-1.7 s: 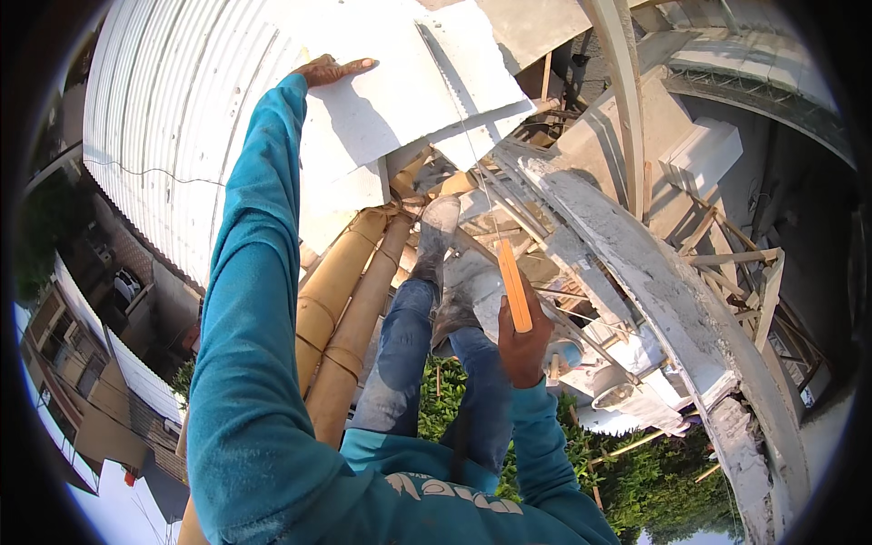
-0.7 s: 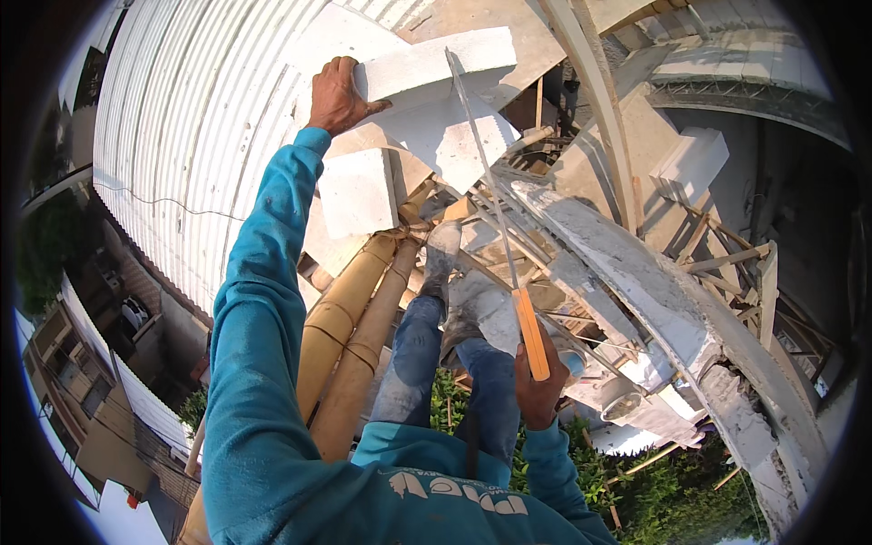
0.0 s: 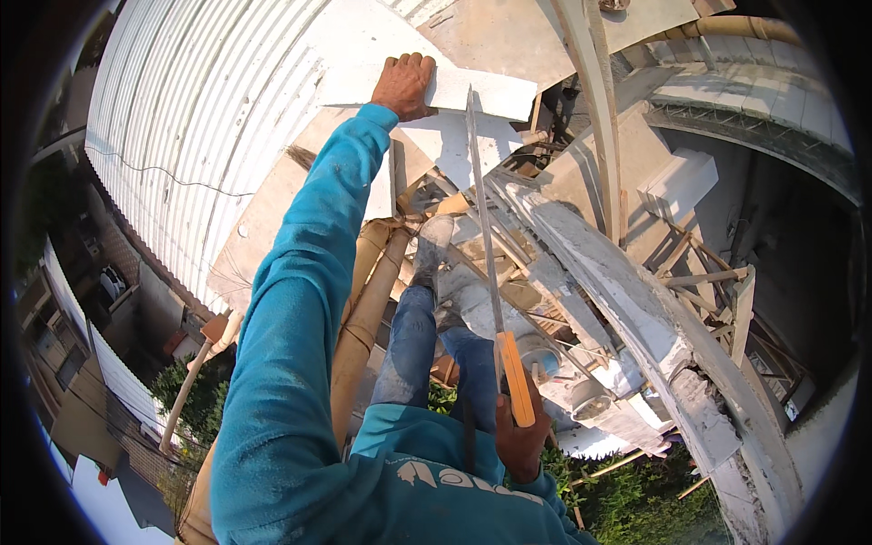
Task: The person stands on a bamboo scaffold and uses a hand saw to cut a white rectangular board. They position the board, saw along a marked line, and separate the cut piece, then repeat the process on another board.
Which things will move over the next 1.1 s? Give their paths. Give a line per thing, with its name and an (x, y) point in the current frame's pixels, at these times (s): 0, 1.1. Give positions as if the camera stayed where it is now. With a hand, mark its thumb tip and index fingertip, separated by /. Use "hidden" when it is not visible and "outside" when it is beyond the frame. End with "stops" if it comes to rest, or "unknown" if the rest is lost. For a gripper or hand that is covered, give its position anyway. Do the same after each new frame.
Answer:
hand saw with orange handle: (493, 279) (510, 155)
large white block: (433, 90) (449, 77)
left hand: (431, 108)/(427, 67) (448, 103)/(436, 62)
right hand: (501, 400)/(520, 369) (514, 221)/(530, 189)

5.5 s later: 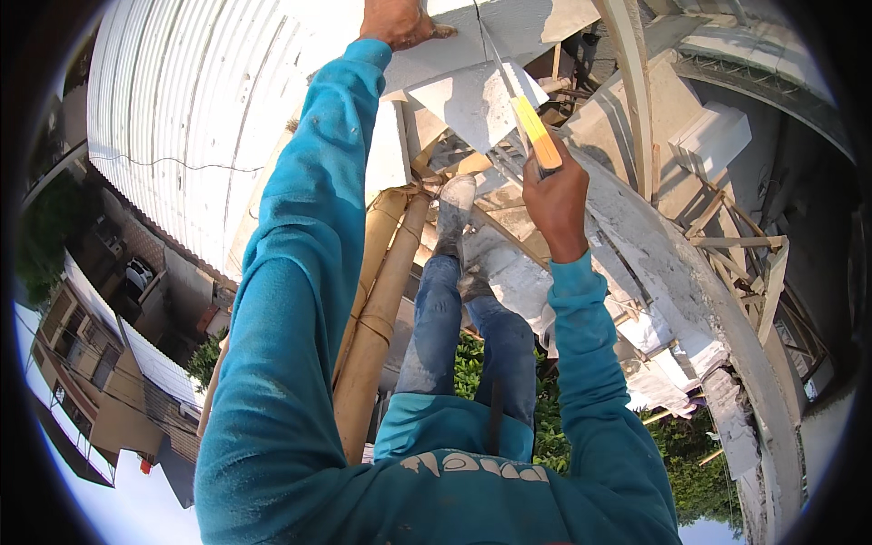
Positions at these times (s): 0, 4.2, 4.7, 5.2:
hand saw with orange handle: (515, 95) (547, 142) (564, 295) (563, 338)
right hand: (531, 163)/(544, 125) (505, 158)/(517, 132) (543, 346)/(557, 321) (531, 374)/(543, 351)

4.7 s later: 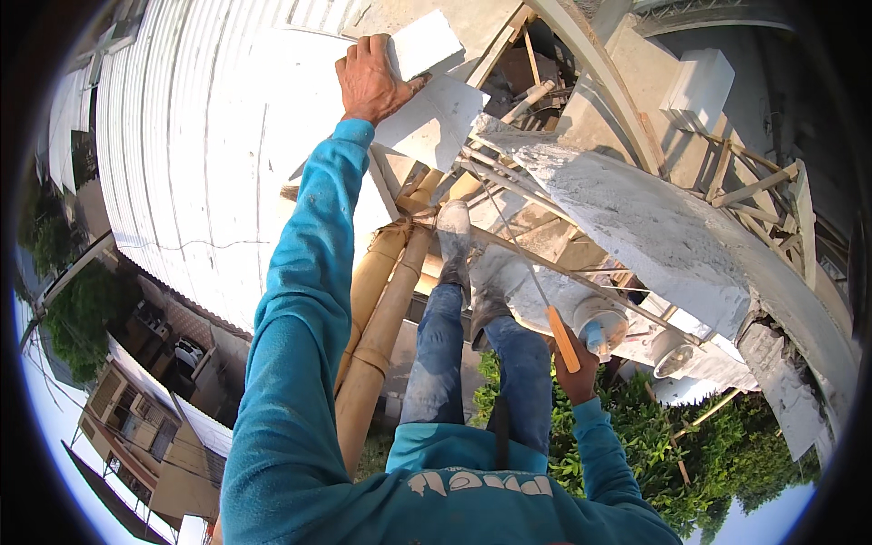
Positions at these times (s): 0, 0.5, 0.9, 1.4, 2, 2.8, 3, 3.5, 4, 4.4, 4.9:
hand saw with orange handle: (540, 289) (550, 334) (549, 357) (541, 361) (504, 239) (443, 60) (449, 62) (439, 52) stops
large white block: (302, 116) (302, 116) (302, 116) (302, 116) (302, 116) (352, 95) (357, 96) (324, 196) hidden hidden (743, 417)
small white block offcut: (424, 49) (420, 44) (421, 9) (759, 124) hidden hidden hidden hidden hidden hidden hidden
left hand: (424, 81)/(386, 43) (426, 72)/(380, 34) (441, 35)/(379, 1) (737, 96)/(704, 64) (349, 142)/(300, 91) (345, 137)/(308, 102) (344, 135)/(308, 99) (335, 202)/(273, 193) (325, 451)/(347, 418) (570, 382)/(494, 244) (441, 439)/(421, 367)
right hand: (558, 353)/(566, 323) (553, 386)/(561, 359) (538, 398)/(551, 371) (527, 401)/(538, 376) (502, 334)/(518, 302) (436, 140)/(433, 107) (444, 145)/(446, 109) (455, 330)/(468, 289) outside/(816, 327) unknown

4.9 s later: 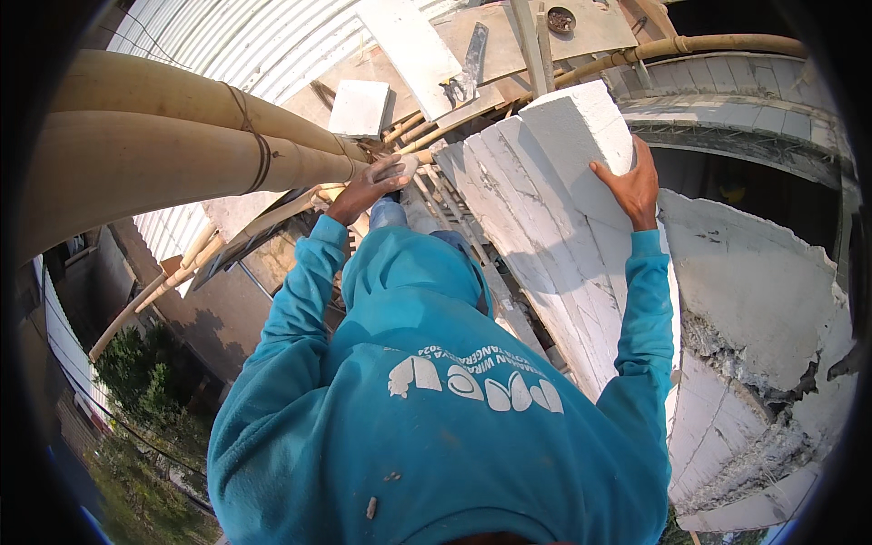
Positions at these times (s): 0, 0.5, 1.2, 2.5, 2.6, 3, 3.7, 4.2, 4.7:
large white block: (579, 139) (589, 146) (590, 140) (648, 187) (646, 185) (634, 168) (637, 152) (628, 148) (577, 173)
left hand: (406, 178)/(401, 156) (399, 169)/(393, 153) (522, 130)/(497, 84) (578, 103)/(545, 72) (578, 106)/(550, 77) (585, 128)/(565, 93) (592, 140)/(560, 98) (573, 147)/(555, 91) (564, 160)/(530, 121)
right hand: (595, 164)/(632, 136) (604, 159)/(637, 133) (599, 177)/(639, 134) (565, 191)/(554, 183) (562, 193)/(554, 185) (571, 201)/(557, 193) (614, 223)/(640, 224) (605, 222)/(629, 218) (599, 240)/(618, 234)

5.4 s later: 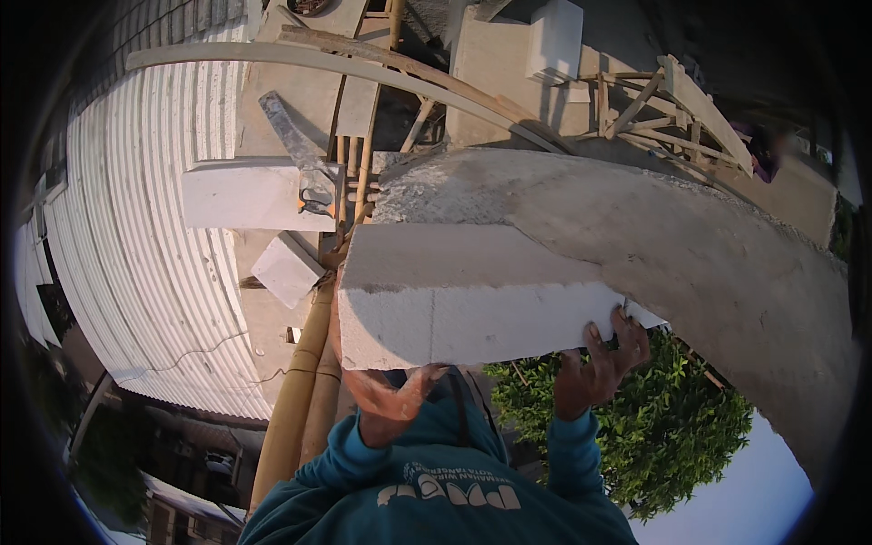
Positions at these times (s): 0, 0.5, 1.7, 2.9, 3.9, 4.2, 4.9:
large white block: (474, 302) (481, 295) (482, 276) (448, 268) (255, 218) (247, 189) (238, 225)
left hand: (429, 357)/(402, 345) (424, 342)/(360, 301) (443, 315)/(354, 263) (470, 316)/(347, 256) (373, 368)/(338, 359) (363, 355)/(327, 353) (289, 231)/(257, 250)
right hand: (560, 338)/(578, 333) (567, 340)/(585, 323) (596, 247)/(598, 287) (528, 295)/(534, 234) (262, 245)/(277, 216) (248, 213)/(269, 185) (294, 207)/(306, 184)

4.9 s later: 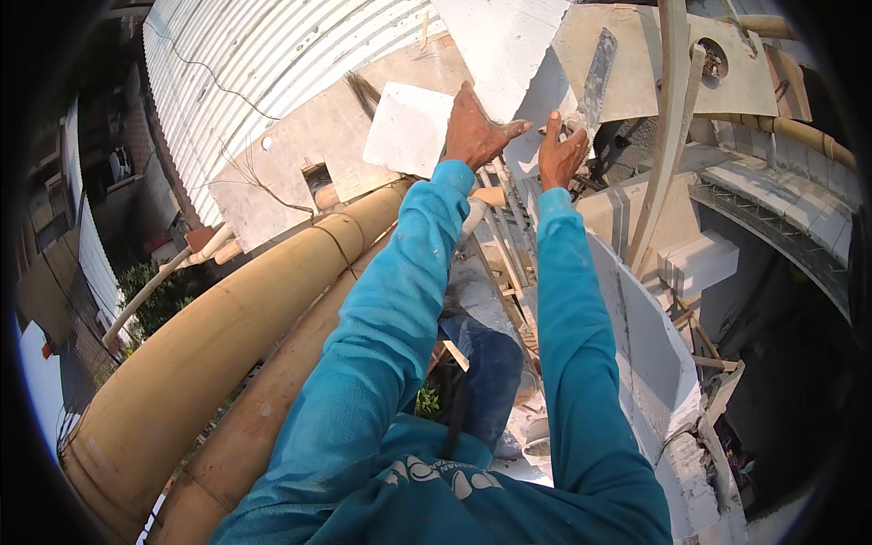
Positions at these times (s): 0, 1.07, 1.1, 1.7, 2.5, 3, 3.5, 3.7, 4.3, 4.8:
hand saw with orange handle: (589, 102) (541, 135) (540, 134) (535, 130) (538, 125) (551, 103) (553, 99) (557, 98) (560, 143) (542, 123)
large white block: (501, 48) (503, 56) (501, 56) (505, 51) (509, 47) (510, 52) (510, 51) (511, 52) (514, 56) (517, 62)
left hand: (527, 128)/(464, 84) (503, 81)/(491, 67) (503, 82)/(491, 67) (511, 67)/(495, 64) stops
right hand: (540, 119)/(568, 125) (533, 199)/(539, 205) (532, 199)/(539, 205) (518, 197)/(525, 209) (518, 195)/(522, 205) (537, 171)/(545, 180) (542, 165)/(549, 173) (552, 162)/(560, 168) (559, 215)/(581, 197) (530, 183)/(537, 177)

